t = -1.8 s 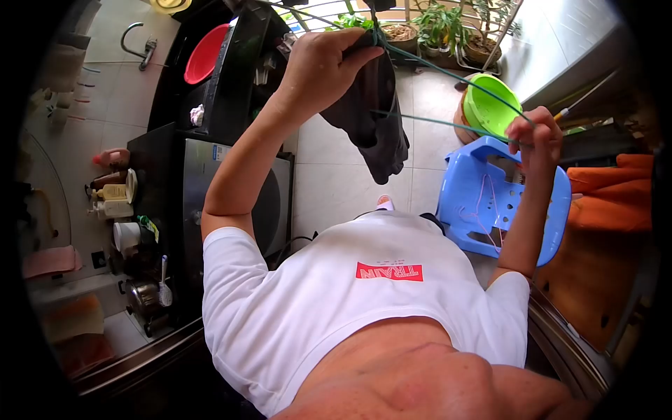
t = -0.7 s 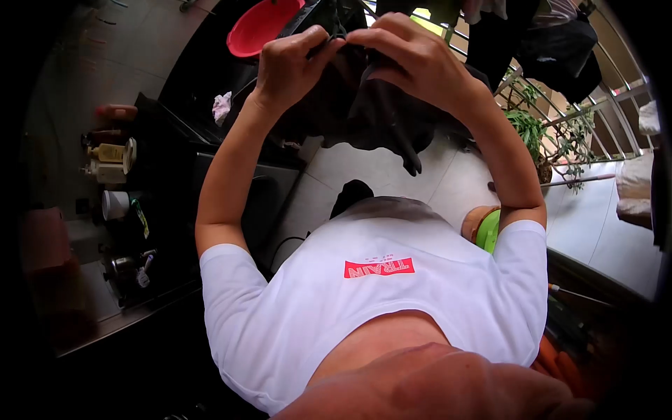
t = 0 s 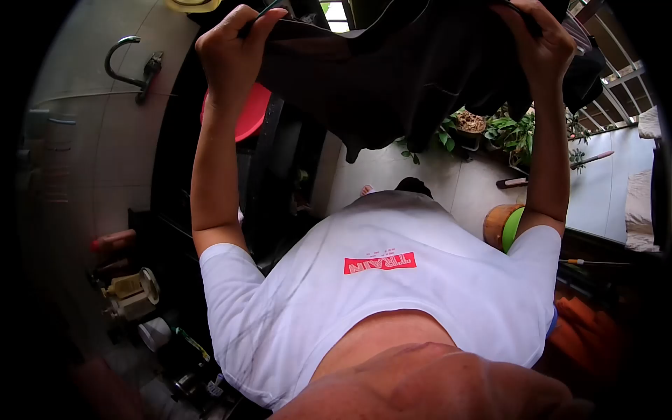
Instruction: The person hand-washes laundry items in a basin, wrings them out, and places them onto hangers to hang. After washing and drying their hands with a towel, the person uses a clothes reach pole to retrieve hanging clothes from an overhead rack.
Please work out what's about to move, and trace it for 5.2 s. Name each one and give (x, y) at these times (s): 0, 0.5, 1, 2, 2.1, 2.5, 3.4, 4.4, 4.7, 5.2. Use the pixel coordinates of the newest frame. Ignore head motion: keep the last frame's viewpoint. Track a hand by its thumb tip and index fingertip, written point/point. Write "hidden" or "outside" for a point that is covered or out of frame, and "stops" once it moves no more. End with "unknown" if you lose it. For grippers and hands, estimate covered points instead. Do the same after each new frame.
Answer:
dark T-shirt: (383, 76) (344, 1) outside outside outside outside hidden hidden hidden hidden
pink striped towel: (229, 211) (229, 211) (229, 211) (229, 211) (229, 211) (229, 211) (242, 109) (209, 162) (222, 168) (222, 161)
left hand: (280, 15)/(260, 25) outside outside outside (331, 3)/(319, 3) (251, 160)/(244, 165) (227, 123)/(236, 132) (194, 162)/(196, 161) (210, 171)/(213, 172) (208, 171)/(210, 173)
right hand: (507, 6)/(508, 10) outside unknown

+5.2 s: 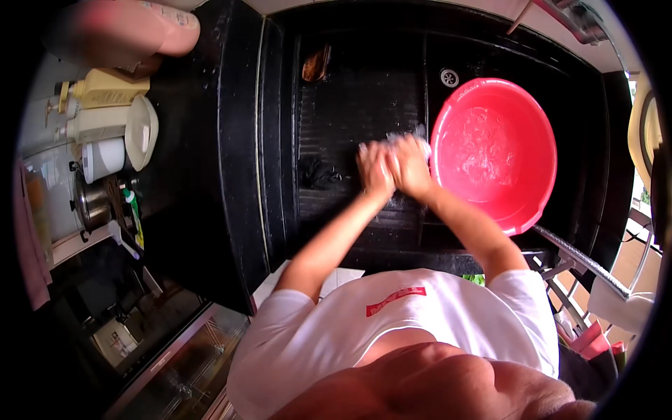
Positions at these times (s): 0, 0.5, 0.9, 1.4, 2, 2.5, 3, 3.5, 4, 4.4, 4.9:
pink striped towel: (404, 145) (391, 149) (392, 125) (389, 163) (391, 137) (388, 145) (394, 159) (428, 172) (530, 181) (502, 157) (486, 176)
left hand: (385, 141)/(382, 138) (383, 123)/(378, 124) (380, 100)/(370, 90) (389, 153)/(382, 148) (382, 105)/(377, 102) (389, 149)/(386, 149) (384, 128)/(382, 135) (410, 186)/(403, 173) (470, 144)/(474, 146) (492, 161)/(490, 146) (483, 188)/(487, 174)
right hand: (384, 145)/(386, 139) (382, 116)/(387, 118) (486, 126)/(473, 120) (383, 151)/(385, 148) (384, 94)/(388, 91) (387, 150)/(391, 153) (390, 123)/(387, 133) (461, 173)/(466, 163) (583, 192)/(580, 189) (510, 186)/(516, 167) (515, 189)/(509, 185)

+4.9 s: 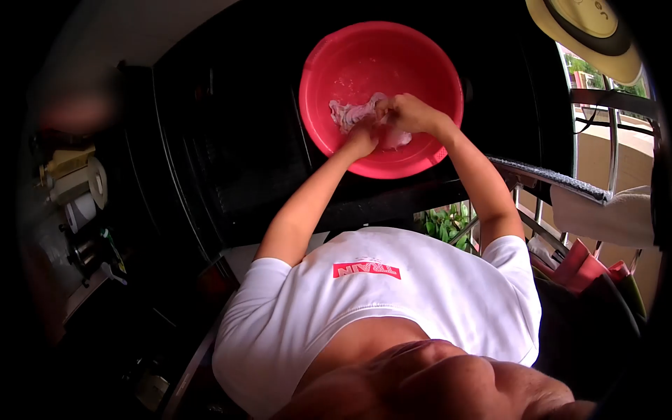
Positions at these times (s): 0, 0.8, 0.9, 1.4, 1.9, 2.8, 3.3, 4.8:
pink striped towel: (365, 118) (363, 95) (368, 93) (369, 82) (356, 105) (375, 90) (362, 88) (378, 97)
left hand: (377, 132)/(379, 117) (348, 84)/(330, 74) (359, 90)/(341, 78) (346, 67)/(372, 75) (348, 85)/(340, 91) (362, 110)/(352, 89) (332, 61)/(369, 77) (348, 127)/(347, 110)
right hand: (389, 118)/(381, 116) (396, 105)/(409, 84) (385, 103)/(401, 82) (337, 102)/(344, 94) (367, 103)/(373, 89) (379, 103)/(379, 81) (342, 119)/(346, 112) (411, 96)/(399, 74)

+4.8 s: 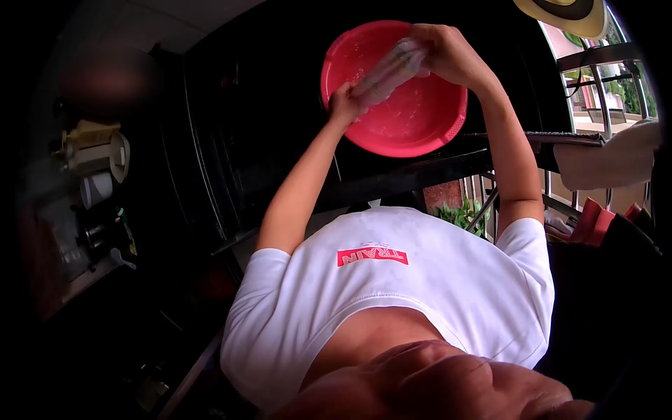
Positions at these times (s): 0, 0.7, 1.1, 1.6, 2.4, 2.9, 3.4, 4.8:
pink striped towel: (391, 71) (399, 61) (415, 23) (430, 27) (459, 28) (447, 8) (442, 18) (437, 7)
left hand: (365, 106)/(363, 92) (403, 64)/(396, 53) outside outside/(434, 0) outside outside outside outside
right hand: (418, 58)/(406, 41) (422, 48)/(401, 35) outside outside outside outside outside outside

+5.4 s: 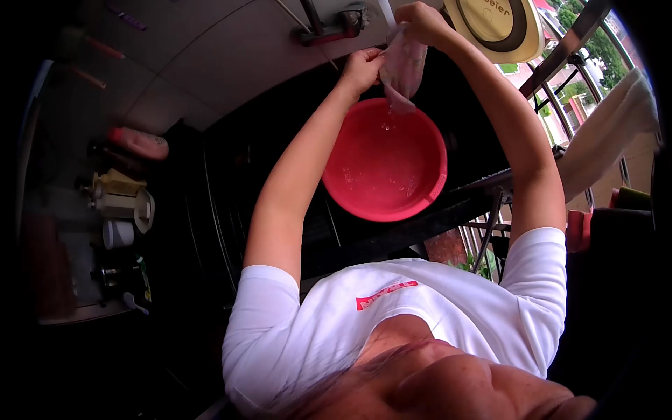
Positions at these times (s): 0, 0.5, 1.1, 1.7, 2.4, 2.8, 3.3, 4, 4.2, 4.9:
pink striped towel: (403, 66) (386, 80) (388, 64) (358, 115) (367, 147) (360, 156) (356, 150) (351, 140) (361, 144) (377, 164)
left hand: (388, 54)/(392, 57) (377, 74)/(371, 71) (355, 29)/(355, 4) (336, 111)/(358, 107) (373, 148)/(377, 149) (371, 153)/(368, 156) (346, 143)/(369, 152) (327, 130)/(335, 136) (343, 128)/(332, 128) (411, 189)/(402, 186)
right hand: (401, 27)/(395, 22) (393, 38)/(391, 37) (400, 24)/(389, 19) (367, 86)/(360, 81) (356, 114)/(356, 115) (344, 126)/(352, 126) (353, 92)/(352, 120) (359, 101)/(357, 118) (384, 114)/(370, 118) (348, 165)/(351, 172)

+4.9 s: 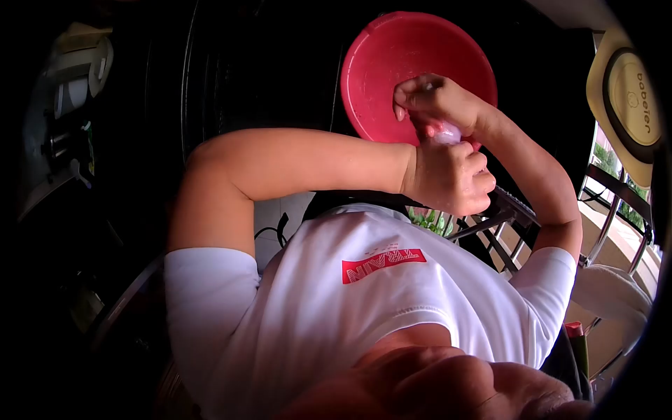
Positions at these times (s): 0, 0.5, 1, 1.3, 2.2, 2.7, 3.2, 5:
pink striped towel: (446, 134) (404, 125) (372, 123) (237, 218) (152, 308) (162, 283) (158, 299) (96, 260)
left hand: (464, 193)/(460, 188) (426, 159)/(424, 154) (357, 117)/(377, 136) (248, 239)/(247, 189) (153, 311)/(151, 310) (158, 304)/(156, 299) (151, 307)/(148, 299) (87, 266)/(87, 259)
right hand: (406, 105)/(404, 117) (378, 105)/(377, 113) (381, 33)/(365, 46) (207, 168)/(196, 184) (134, 297)/(134, 290) (144, 286)/(142, 271) (130, 308)/(127, 299) unknown

